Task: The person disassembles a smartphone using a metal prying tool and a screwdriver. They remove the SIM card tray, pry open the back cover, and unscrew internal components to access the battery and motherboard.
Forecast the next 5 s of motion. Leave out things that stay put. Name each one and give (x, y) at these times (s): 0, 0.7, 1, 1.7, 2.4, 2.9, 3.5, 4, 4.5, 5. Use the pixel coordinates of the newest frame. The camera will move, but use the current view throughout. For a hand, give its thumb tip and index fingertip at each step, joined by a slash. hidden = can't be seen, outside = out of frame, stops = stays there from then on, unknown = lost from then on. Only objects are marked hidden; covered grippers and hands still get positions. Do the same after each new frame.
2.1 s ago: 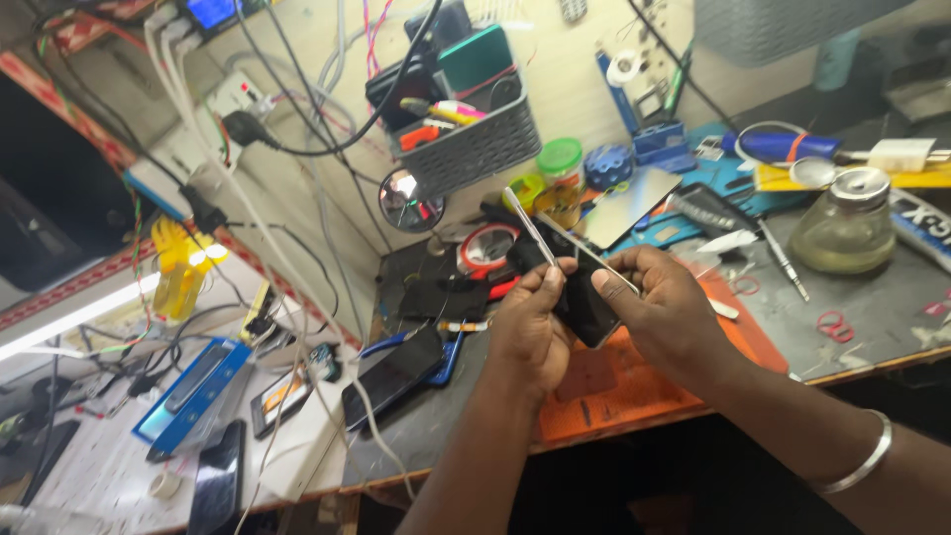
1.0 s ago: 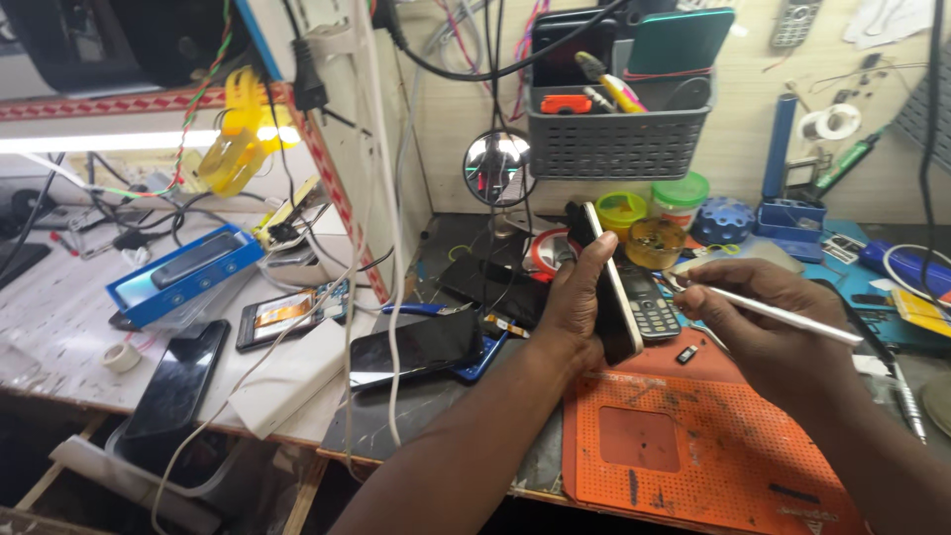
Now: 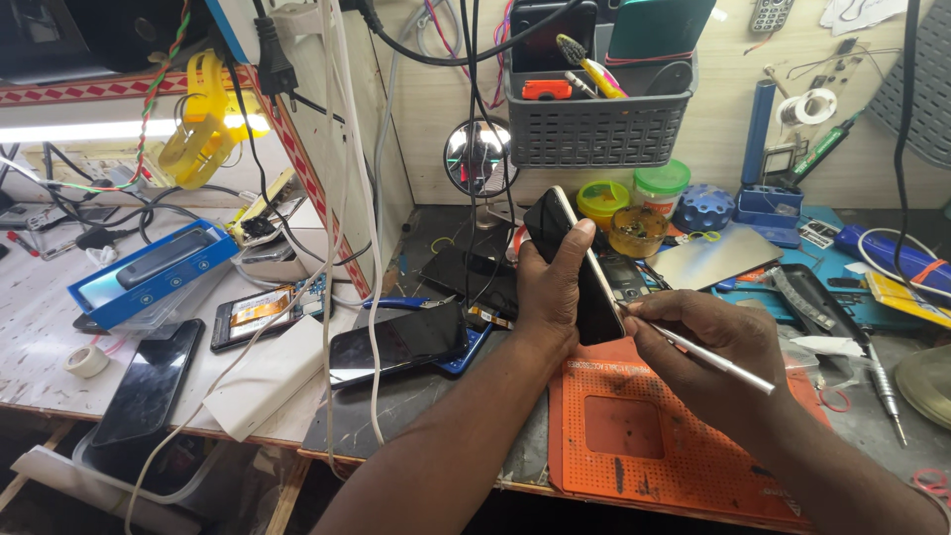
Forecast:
gold smartphone with black screen: (580, 267) (597, 272) (579, 259) (570, 261) (579, 260) (598, 269) (590, 275) (591, 338) (612, 410) (612, 410)
silver metal craft knife prying tool: (698, 351) (698, 299) (711, 318) (706, 317) (694, 317) (663, 325) (685, 321) (743, 290) (716, 311) (702, 324)
small SIM card tray: hidden hidden hidden hidden hidden (646, 305) (638, 321) (696, 297) (658, 304) (655, 313)
left hand: (588, 229)/(577, 222) (592, 225)/(613, 238) (591, 223)/(574, 221) (580, 221)/(574, 218) (617, 232)/(559, 226) (636, 253)/(575, 238) (622, 249)/(569, 244) (627, 301)/(604, 312) (661, 324)/(637, 296) (655, 314)/(650, 299)
right hand: (631, 331)/(632, 312) (666, 294)/(645, 290) (659, 303)/(640, 291) (647, 316)/(642, 305) (642, 314)/(643, 295) (651, 329)/(653, 299) (643, 325)/(634, 318) (705, 293)/(693, 285) (676, 312)/(662, 301) (664, 318)/(658, 296)

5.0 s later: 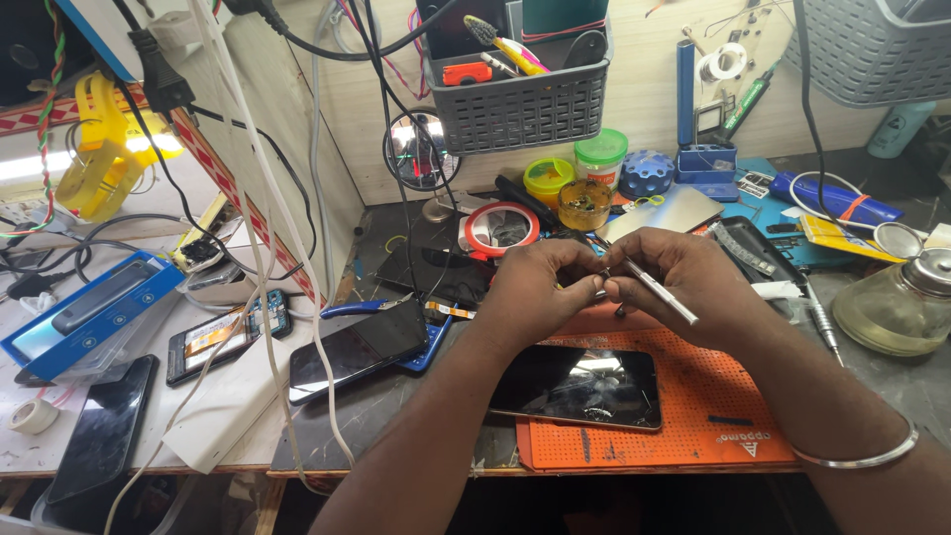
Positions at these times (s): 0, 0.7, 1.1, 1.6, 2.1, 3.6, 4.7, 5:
silver metal craft knife prying tool: (654, 287) (621, 340) stops
small SIM card tray: (602, 282) (592, 267) (606, 283) hidden hidden hidden (623, 249) (628, 255)
left hand: (601, 284)/(596, 270) (584, 270)/(587, 263) (601, 295)/(596, 284) (328, 402)/(293, 394) (38, 454)/(27, 443) (212, 387)/(201, 370) (615, 252)/(604, 226) (629, 267)/(619, 231)
right hand: (610, 287)/(604, 266) (628, 320)/(644, 295) (615, 289)/(614, 277) unknown

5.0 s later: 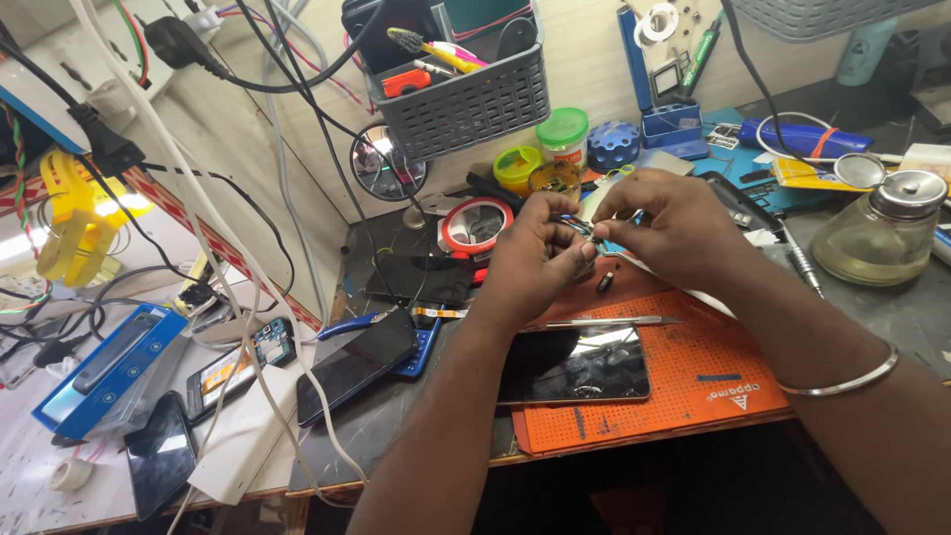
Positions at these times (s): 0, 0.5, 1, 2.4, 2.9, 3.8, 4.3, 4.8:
small SIM card tray: (590, 235) (573, 260) (577, 253) (571, 288) (577, 281) (576, 291) (582, 235) (573, 243)
left hand: (592, 247)/(577, 212) (570, 258)/(583, 232) (581, 262)/(570, 221) (585, 278)/(586, 238) (586, 267)/(585, 266) (586, 274)/(586, 278) (558, 228)/(553, 214) (566, 235)/(567, 223)
right hand: (599, 234)/(601, 224) (603, 246)/(595, 241) (595, 224)/(599, 249) (619, 263)/(629, 270) (609, 268)/(608, 261) (607, 273)/(594, 262) (610, 227)/(604, 233) (598, 227)/(591, 237)

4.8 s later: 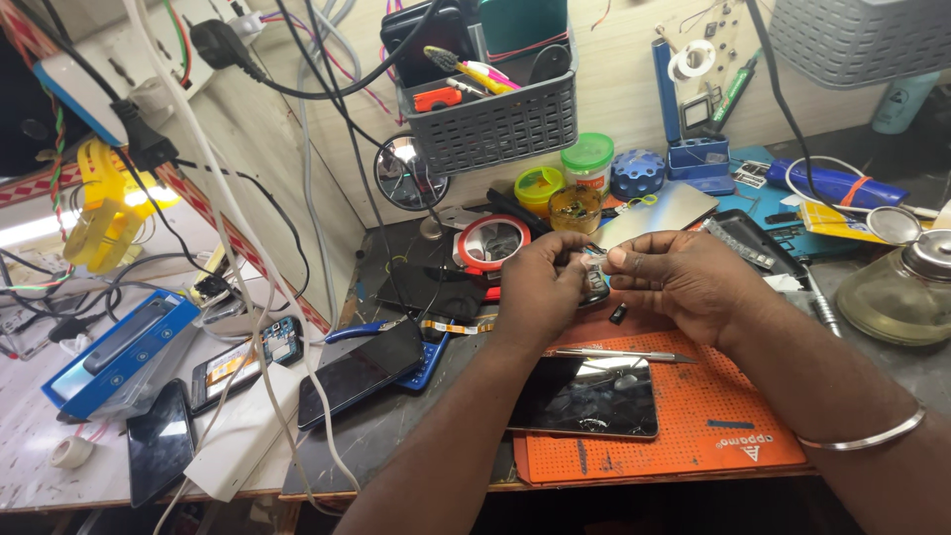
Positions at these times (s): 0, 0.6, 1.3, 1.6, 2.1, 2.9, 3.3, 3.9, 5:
gold smartphone with black screen: (580, 395) (580, 395) (580, 395) (580, 395) (580, 395) (580, 395) (580, 395) (571, 385) (559, 266)
silver metal craft knife prying tool: (621, 354) (621, 354) (621, 354) (621, 354) (621, 354) (621, 354) (621, 354) (621, 354) (712, 187)
small SIM card tray: (597, 267) (600, 270) (603, 259) (616, 264) (591, 154) hidden hidden (589, 88) (589, 88)
left hand: (589, 258)/(590, 246) (599, 256)/(600, 249) (599, 252)/(605, 243) (604, 254)/(595, 229) (572, 245)/(555, 227) (577, 250)/(560, 227) (570, 247)/(556, 232) (577, 431)/(571, 336) (546, 204)/(571, 231)
right hand: (622, 253)/(613, 262) (614, 256)/(609, 263) (618, 249)/(609, 254) (615, 253)/(612, 258) (600, 156)/(622, 151) (616, 71)/(624, 63) (602, 90)/(611, 102) (616, 291)/(628, 275) (650, 206)/(650, 193)

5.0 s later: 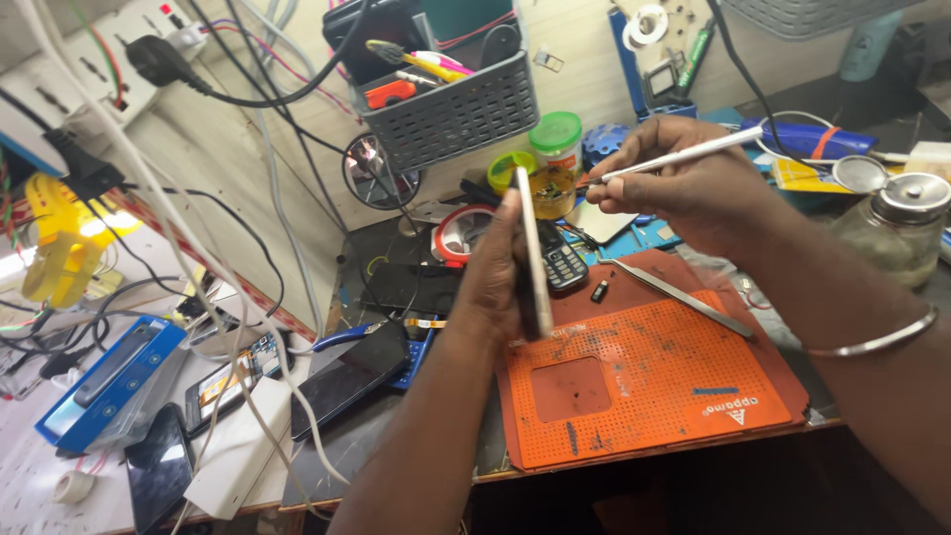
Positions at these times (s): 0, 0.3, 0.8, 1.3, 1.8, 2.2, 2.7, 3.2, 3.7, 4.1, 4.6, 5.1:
gold smartphone with black screen: (532, 256) (547, 269) (540, 247) (497, 263) (487, 248) (507, 255) (510, 258) (509, 256) (492, 254) (499, 254) stops
silver metal craft knife prying tool: (676, 156) (640, 207) (675, 200) (639, 208) (586, 274) (592, 331) (575, 346) stops
left hand: (510, 193)/(541, 218) (513, 200)/(560, 209) (589, 285)/(518, 222) (447, 197)/(506, 219) (437, 194)/(482, 204) (491, 199)/(476, 207) (517, 206)/(473, 207) (517, 205)/(469, 209) (474, 198)/(447, 216) (471, 201)/(453, 220) stops
right hand: (613, 183)/(613, 169) (569, 218)/(567, 198) (590, 214)/(579, 193) (562, 227)/(561, 212) (586, 303)/(631, 307) (552, 297)/(539, 291) (558, 315)/(543, 303) (554, 315)/(550, 300) (542, 276)/(538, 275) (552, 271)/(546, 268) (551, 270)/(555, 266) (552, 270)/(556, 265)

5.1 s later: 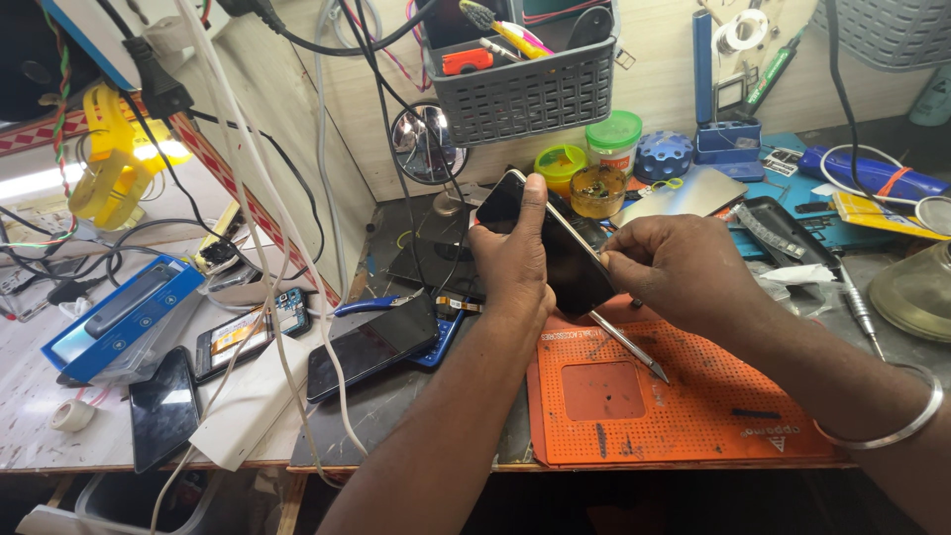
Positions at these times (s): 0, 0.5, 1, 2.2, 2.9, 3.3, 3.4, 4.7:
gold smartphone with black screen: (550, 242) (550, 252) (555, 250) (560, 264) (570, 296) (565, 306) (571, 307) (633, 266)
left hand: (536, 184)/(506, 199) (533, 186)/(507, 215) (537, 189)/(524, 211) (547, 183)/(578, 204) (583, 227)/(606, 254) (601, 235)/(615, 262) (605, 237)/(619, 261) (557, 202)/(549, 194)
right hand: (607, 263)/(608, 260) (601, 257)/(608, 265) (600, 253)/(606, 273) (612, 353)/(634, 340) (597, 332)/(607, 295) (587, 343)/(599, 307) (592, 324)/(603, 286) (641, 271)/(575, 254)

